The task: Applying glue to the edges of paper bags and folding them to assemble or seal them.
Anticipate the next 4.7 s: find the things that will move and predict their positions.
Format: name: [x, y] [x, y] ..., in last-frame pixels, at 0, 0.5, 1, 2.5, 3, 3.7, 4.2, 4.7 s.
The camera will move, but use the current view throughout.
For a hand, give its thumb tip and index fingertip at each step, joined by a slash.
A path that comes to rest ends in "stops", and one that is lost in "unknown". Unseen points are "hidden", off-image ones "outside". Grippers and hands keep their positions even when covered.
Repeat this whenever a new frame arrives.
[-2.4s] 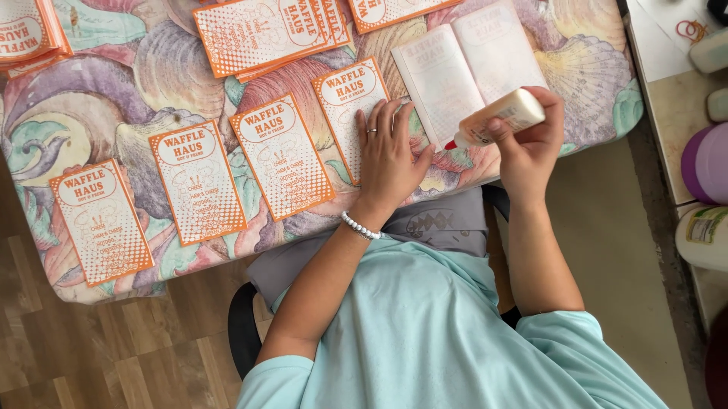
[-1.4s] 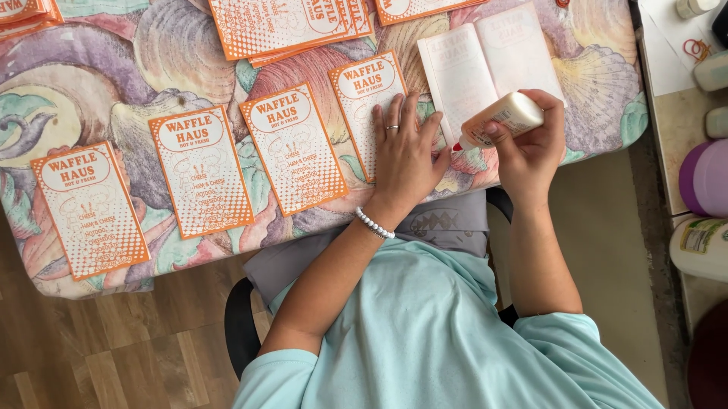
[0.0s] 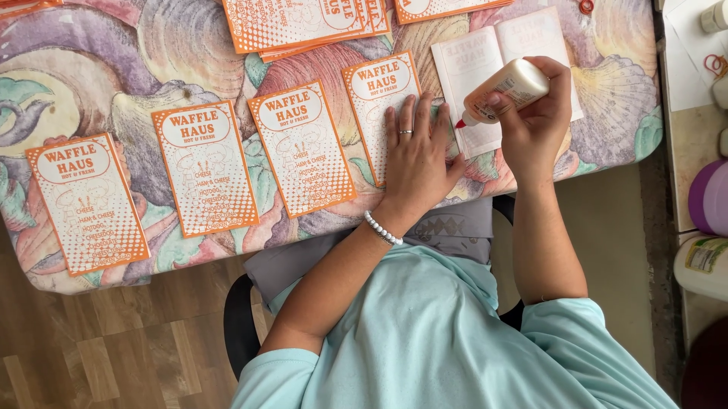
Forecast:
glue bottle with red tip: [504, 92] [493, 67] [484, 29] [642, 108] [651, 108] stops
orange and white Waffle Haus paper bag: [503, 70] [503, 70] [503, 70] [509, 84] [508, 89] [499, 106] [492, 105] [492, 105]
left hand: [461, 157]/[445, 108] [459, 153]/[439, 106] [457, 152]/[437, 106] [489, 56]/outside [491, 60]/outside [449, 60]/[470, 68] [474, 123]/[485, 128] [468, 125]/[481, 130]
right hand: [491, 92]/[525, 67] [484, 65]/[516, 40] [473, 29]/outside [631, 116]/[644, 95] [625, 112]/[669, 107] [667, 160]/[698, 158] [520, 147]/[524, 138] [518, 151]/[519, 143]

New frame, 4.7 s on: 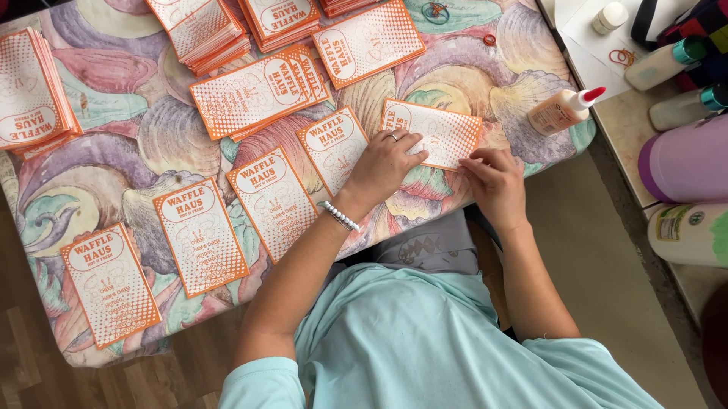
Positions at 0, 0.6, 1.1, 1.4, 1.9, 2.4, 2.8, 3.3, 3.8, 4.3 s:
left hand: [413, 156]/[426, 158] [392, 158]/[396, 166] [393, 160]/[399, 163] [384, 166]/[399, 157] [362, 157]/[386, 145] [373, 147]/[383, 149] [373, 149]/[381, 153] [369, 148]/[381, 152] [366, 147]/[378, 153] [394, 164]/[406, 154]
right hand: [463, 168]/[461, 161] [456, 175]/[447, 168] [457, 176]/[447, 168] [455, 177]/[445, 169] [452, 189]/[435, 165] [456, 189]/[436, 166] [459, 184]/[436, 166] [454, 179]/[435, 167] stops

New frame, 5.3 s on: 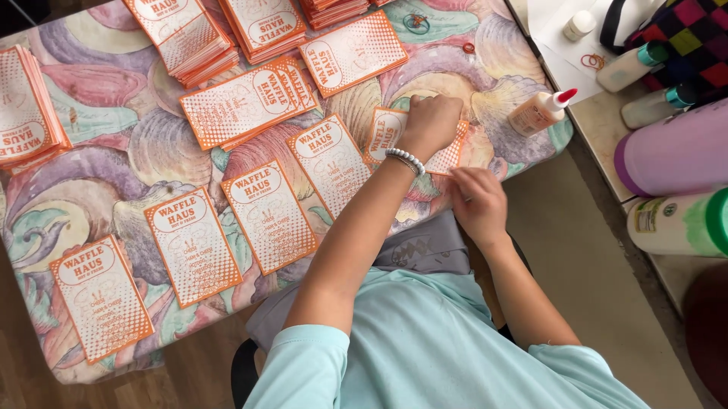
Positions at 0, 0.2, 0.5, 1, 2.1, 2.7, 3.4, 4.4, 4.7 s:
orange and white Waffle Haus paper bag: [417, 140] [449, 143] [434, 174] [406, 205] [404, 216] [398, 214] [387, 220] [372, 207] [373, 217]
left hand: [450, 122]/[455, 119] [462, 138]/[456, 121] [421, 172]/[408, 161] [394, 188]/[390, 181] [384, 200]/[344, 147] [376, 200]/[348, 159] [368, 211]/[335, 172] [340, 202]/[335, 203] [332, 212]/[326, 204]
right hand: [449, 182]/[448, 171] [485, 161]/[533, 129] [463, 172]/[472, 157] [443, 185]/[453, 180] [442, 192]/[449, 191] [434, 190]/[441, 188] [414, 207]/[447, 131] [476, 185]/[500, 114] [407, 219]/[406, 207]

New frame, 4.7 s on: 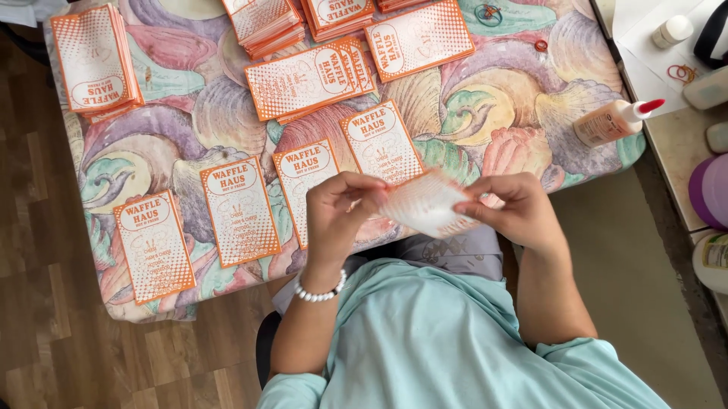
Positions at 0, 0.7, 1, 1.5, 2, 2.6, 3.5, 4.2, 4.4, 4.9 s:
orange and white Waffle Haus paper bag: [427, 203] [406, 174] [419, 131] [436, 149] [447, 157] [424, 124] [433, 48] [432, 22] stops
orange and white Waffle Haus paper bag: [383, 148] [383, 148] [383, 148] [383, 148] [383, 148] [383, 148] [386, 152] [435, 167] [435, 165] [426, 137]
left hand: [388, 192]/[382, 184] [349, 185]/[340, 183] [375, 170]/[378, 159] [391, 169]/[386, 160] [403, 186]/[398, 184] [415, 177]/[401, 167] [412, 183]/[412, 178] [433, 196]/[435, 198] [408, 186]/[413, 185] [386, 174]/[393, 175]
right hand: [458, 211]/[460, 198] [479, 173]/[483, 151] [414, 197]/[423, 181] [443, 180]/[446, 179] [434, 182]/[437, 180] [452, 148]/[468, 120] [477, 105]/[483, 91] [438, 64]/[435, 56] [465, 96]/[462, 90] [465, 173]/[496, 145]

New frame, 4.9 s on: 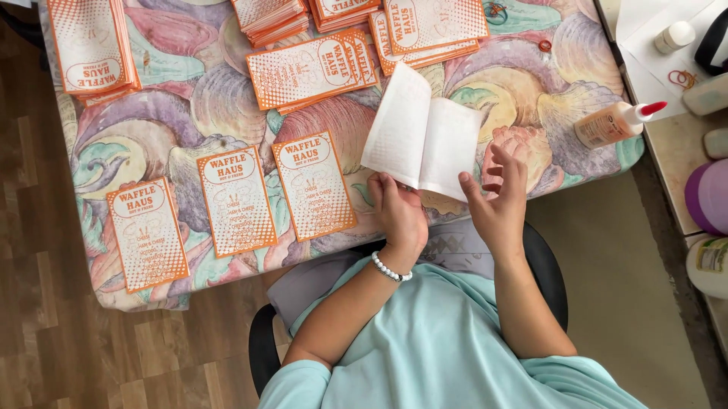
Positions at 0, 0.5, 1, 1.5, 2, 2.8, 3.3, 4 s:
glue bottle with red tip: [611, 124] [611, 124] [611, 124] [611, 124] [511, 149] [632, 172] [514, 171] [448, 184]
orange and white Waffle Haus paper bag: [425, 136] [426, 132] [460, 136] [465, 136] [465, 135] [461, 139] [450, 138] [439, 140]
left hand: [383, 172]/[391, 174] [382, 185]/[384, 185] [418, 191]/[444, 178] [425, 193]/[434, 192] [430, 196]/[428, 195] [410, 206]/[429, 197] [408, 204]/[422, 190] [406, 199]/[419, 194]
right hand: [462, 173]/[494, 147] [462, 169]/[493, 132] [514, 157]/[532, 116] [568, 125]/[659, 133] [493, 169]/[510, 175] [639, 171]/[682, 152] [536, 174]/[547, 149] [439, 185]/[462, 166]

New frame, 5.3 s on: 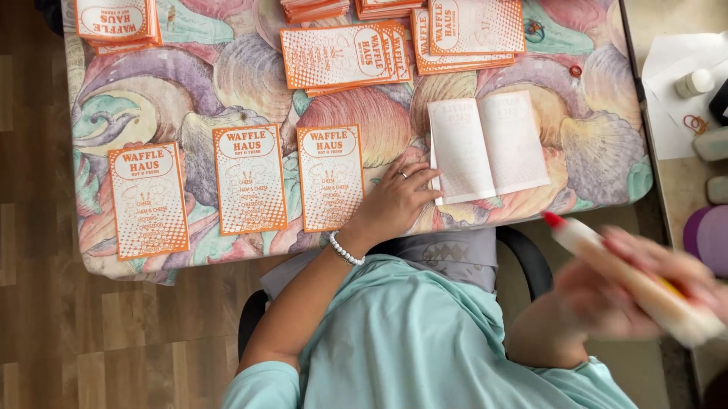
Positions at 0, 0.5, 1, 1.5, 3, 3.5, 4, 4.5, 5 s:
glue bottle with red tip: [637, 284] [499, 190] [486, 189] [493, 188] [559, 180] [587, 175] [609, 170] [623, 170] [631, 183]
left hand: [425, 198]/[441, 193] [428, 199]/[441, 194] [426, 199]/[442, 194] [426, 198]/[443, 194] [426, 197]/[441, 195] [430, 197]/[445, 192] [428, 196]/[444, 191] [429, 197]/[446, 190] [444, 189]/[445, 161]
right hand: [620, 289]/[698, 289] [480, 191]/[515, 176] [468, 189]/[496, 179] [475, 186]/[501, 177] [545, 170]/[576, 173] [580, 164]/[606, 171] [606, 158]/[631, 167] [622, 156]/[645, 168] [657, 176]/[645, 170]

